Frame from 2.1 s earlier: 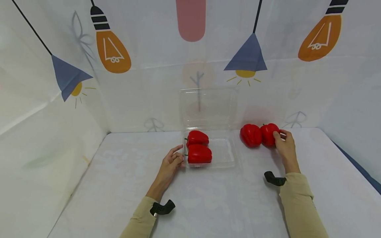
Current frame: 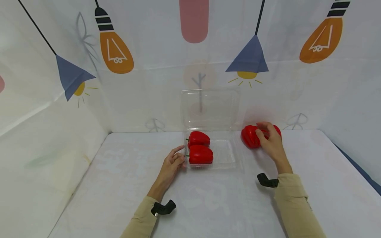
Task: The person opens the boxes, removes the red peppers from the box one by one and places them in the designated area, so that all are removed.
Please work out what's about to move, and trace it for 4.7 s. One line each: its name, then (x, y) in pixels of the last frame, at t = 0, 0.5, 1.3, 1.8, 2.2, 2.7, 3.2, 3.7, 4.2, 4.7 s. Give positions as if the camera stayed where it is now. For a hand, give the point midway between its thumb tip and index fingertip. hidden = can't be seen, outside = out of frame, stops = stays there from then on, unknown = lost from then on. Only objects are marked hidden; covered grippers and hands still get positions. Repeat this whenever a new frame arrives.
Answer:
right hand: (260, 127) (250, 129) (229, 138) (213, 149) (208, 154) (206, 156) (206, 156) (206, 156) (207, 153) (208, 151)

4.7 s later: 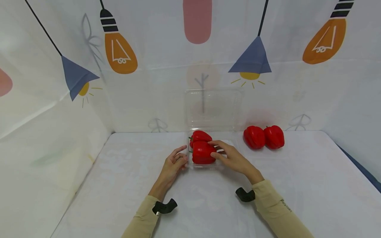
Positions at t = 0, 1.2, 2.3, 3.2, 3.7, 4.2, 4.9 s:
red bell pepper: (204, 153) (208, 150) (213, 148) (225, 146) (233, 144) (237, 145) (245, 147)
right hand: (210, 151) (215, 148) (219, 147) (232, 146) (241, 145) (245, 146) (254, 148)

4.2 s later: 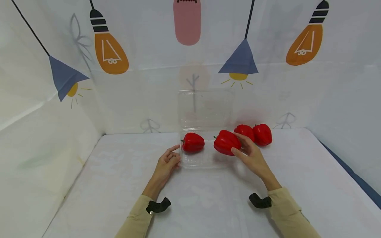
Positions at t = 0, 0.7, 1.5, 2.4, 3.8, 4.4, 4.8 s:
red bell pepper: (227, 143) (235, 144) (244, 147) (252, 151) (255, 153) (253, 151) (252, 151)
right hand: (235, 144) (243, 146) (254, 147) (261, 151) (265, 152) (261, 151) (260, 151)

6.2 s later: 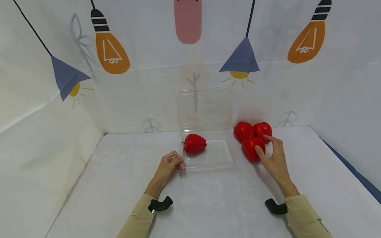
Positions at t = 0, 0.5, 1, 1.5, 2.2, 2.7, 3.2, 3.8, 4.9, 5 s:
red bell pepper: (195, 144) (195, 144) (195, 144) (195, 144) (195, 144) (194, 143) (194, 143) (194, 144) (205, 144) (206, 144)
right hand: (263, 143) (245, 145) (223, 144) (212, 146) (197, 147) (191, 144) (191, 142) (192, 143) (205, 144) (205, 144)

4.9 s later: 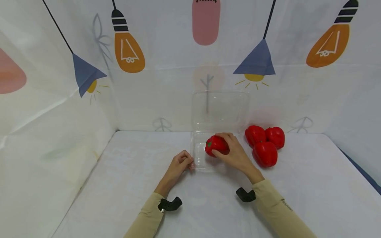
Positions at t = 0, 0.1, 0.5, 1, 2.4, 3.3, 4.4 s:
red bell pepper: (217, 146) (218, 146) (223, 145) (229, 147) (249, 145) (263, 141) (284, 144)
right hand: (216, 146) (216, 145) (222, 144) (229, 144) (250, 139) (271, 133) (292, 136)

